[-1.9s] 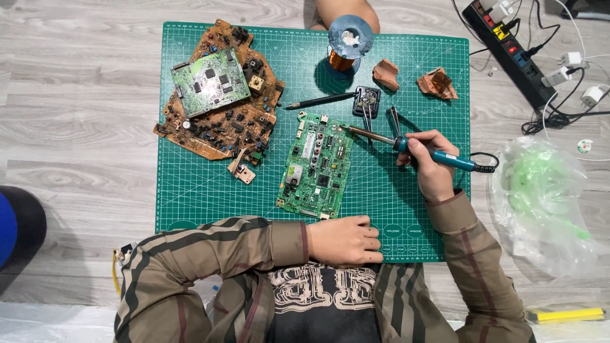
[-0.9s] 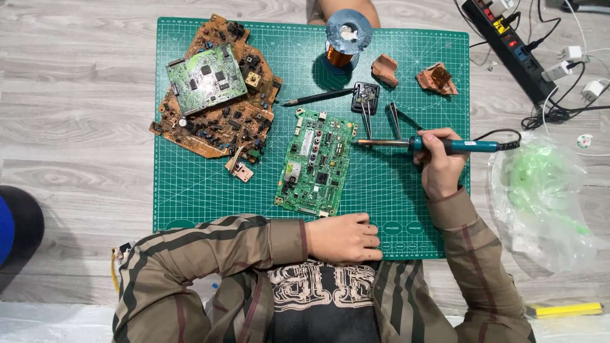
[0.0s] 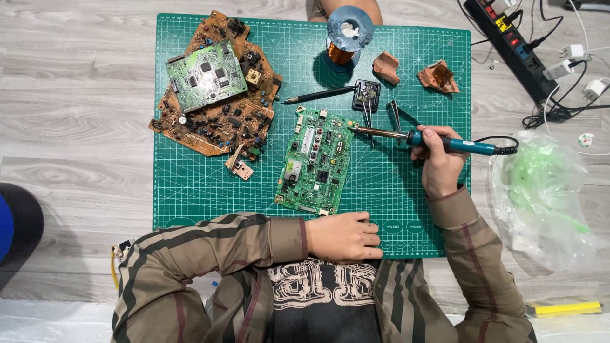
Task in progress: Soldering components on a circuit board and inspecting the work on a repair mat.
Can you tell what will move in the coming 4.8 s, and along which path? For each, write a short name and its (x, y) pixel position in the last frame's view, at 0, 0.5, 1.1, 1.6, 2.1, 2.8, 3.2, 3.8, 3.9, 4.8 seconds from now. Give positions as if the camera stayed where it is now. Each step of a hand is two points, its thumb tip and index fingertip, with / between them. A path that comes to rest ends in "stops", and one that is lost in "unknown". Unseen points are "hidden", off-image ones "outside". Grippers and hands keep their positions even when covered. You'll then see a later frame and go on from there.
teal soldering iron: (426, 140) (425, 140) (423, 139) (420, 138) (429, 126) (426, 112) (393, 124) (377, 129) (375, 128) (365, 149)
right hand: (427, 128)/(422, 130) (425, 128)/(420, 129) (423, 128)/(418, 128) (422, 128)/(417, 127) (431, 120)/(433, 116) (434, 101)/(425, 100) (404, 120)/(401, 116) (381, 130)/(376, 124) (382, 130)/(376, 124) (366, 146)/(362, 140)

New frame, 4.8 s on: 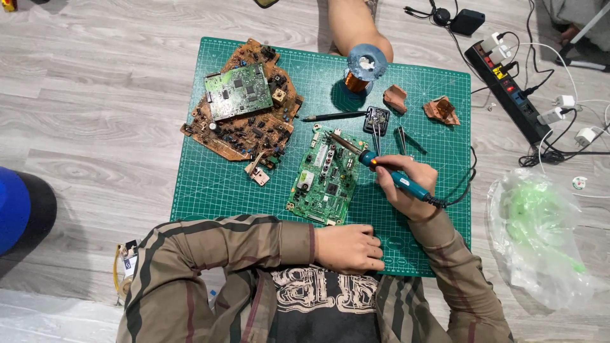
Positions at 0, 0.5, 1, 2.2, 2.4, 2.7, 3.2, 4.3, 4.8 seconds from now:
teal soldering iron: (379, 168) (378, 167) (379, 166) (379, 165) (380, 165) (380, 166) (377, 164) (395, 155) (421, 144)
right hand: (381, 165)/(377, 160) (380, 166)/(377, 161) (381, 163)/(377, 159) (382, 164)/(377, 158) (383, 163)/(378, 159) (383, 163)/(378, 159) (380, 160)/(376, 157) (401, 153)/(393, 150) (431, 133)/(424, 138)

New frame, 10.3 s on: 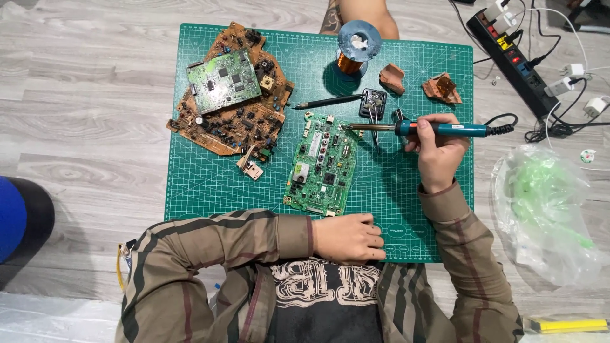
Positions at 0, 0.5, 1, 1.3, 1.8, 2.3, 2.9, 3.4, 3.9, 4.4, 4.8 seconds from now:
teal soldering iron: (416, 129) (416, 129) (415, 128) (416, 128) (428, 128) (446, 130) (454, 129) (456, 129) (473, 127) (470, 126) (465, 125)
large green circuit board with connectors: (322, 165) (322, 165) (322, 165) (322, 165) (322, 165) (322, 165) (322, 165) (321, 163) (291, 95) (281, 99) (281, 100)
left hand: (372, 256)/(377, 252) (372, 255)/(378, 252) (372, 255)/(379, 251) (373, 254)/(380, 253) (375, 262)/(371, 265) (270, 105)/(267, 114) (296, 150)/(299, 140) (301, 146)/(303, 139) (266, 93)/(264, 88) (258, 87)/(259, 83) (231, 93)/(236, 63)
right hand: (423, 119)/(419, 122) (423, 119)/(419, 122) (421, 119)/(418, 121) (422, 118)/(418, 121) (438, 118)/(440, 122) (460, 121)/(458, 122) (469, 119)/(464, 123) (470, 119)/(465, 125) (495, 119)/(483, 124) (490, 118)/(479, 124) (483, 118)/(475, 124)

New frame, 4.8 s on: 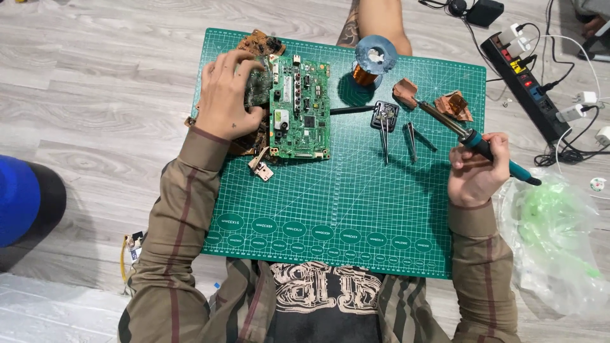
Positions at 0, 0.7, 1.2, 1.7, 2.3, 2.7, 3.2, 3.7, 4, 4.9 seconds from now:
teal soldering iron: (479, 144) (478, 144) (481, 147) (480, 147) (475, 146) (476, 147) (469, 147) (482, 149) (478, 148) (495, 157)
large green circuit board with connectors: (300, 109) (300, 109) (300, 109) (300, 109) (299, 107) (261, 95) stops
small square green circuit board: (245, 86) (231, 50) (354, 206) (351, 206) (351, 206) (351, 206) (351, 206) (355, 207) (350, 206) (356, 147)
left hand: (253, 100)/(261, 72) (258, 78)/(217, 23) (343, 233)/(377, 193) (282, 101)/(284, 94) (276, 92)/(274, 93) (233, 77)/(233, 74) (228, 66)/(233, 56) (328, 228)/(354, 165) (326, 224)/(355, 161) (339, 173)/(339, 117)
right hand: (498, 138)/(490, 143) (495, 138)/(489, 143) (497, 140)/(491, 145) (496, 140)/(489, 145) (493, 139)/(485, 144) (492, 139)/(483, 144) (486, 140)/(478, 143) (498, 143)/(490, 146) (495, 142)/(488, 147) (517, 155)/(504, 154)

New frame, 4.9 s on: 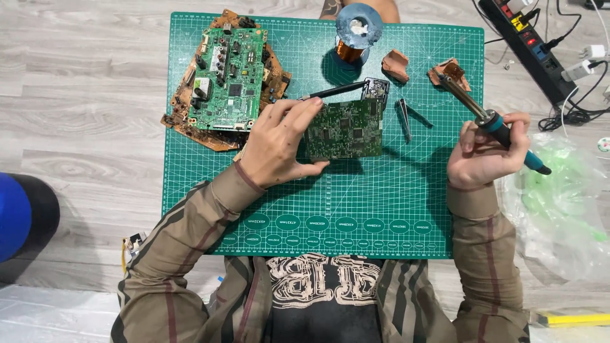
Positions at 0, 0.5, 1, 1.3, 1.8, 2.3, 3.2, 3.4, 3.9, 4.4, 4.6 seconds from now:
teal soldering iron: (498, 130) (495, 128) (495, 127) (496, 127) (495, 127) (490, 113) (448, 94) (445, 93) (434, 92) stops
small square green circuit board: (344, 131) (348, 127) (343, 124) (344, 122) (343, 122) (365, 180) (347, 163) stops
left hand: (329, 160)/(320, 101) (335, 164)/(321, 98) (300, 127)/(347, 126) (300, 126)/(349, 128) (300, 127)/(349, 126) (342, 205)/(359, 150) (334, 189)/(348, 135) (334, 189)/(348, 134) (334, 189)/(348, 135) (331, 187)/(347, 134) (325, 188)/(345, 135)
right hand: (521, 126)/(508, 125) (521, 125)/(506, 124) (520, 125)/(508, 122) (520, 126)/(508, 123) (521, 124)/(508, 122) (525, 111)/(496, 106) (470, 95)/(453, 92) (467, 99)/(450, 97) (458, 102)/(440, 99) (453, 113)/(437, 97) (423, 128)/(412, 120)

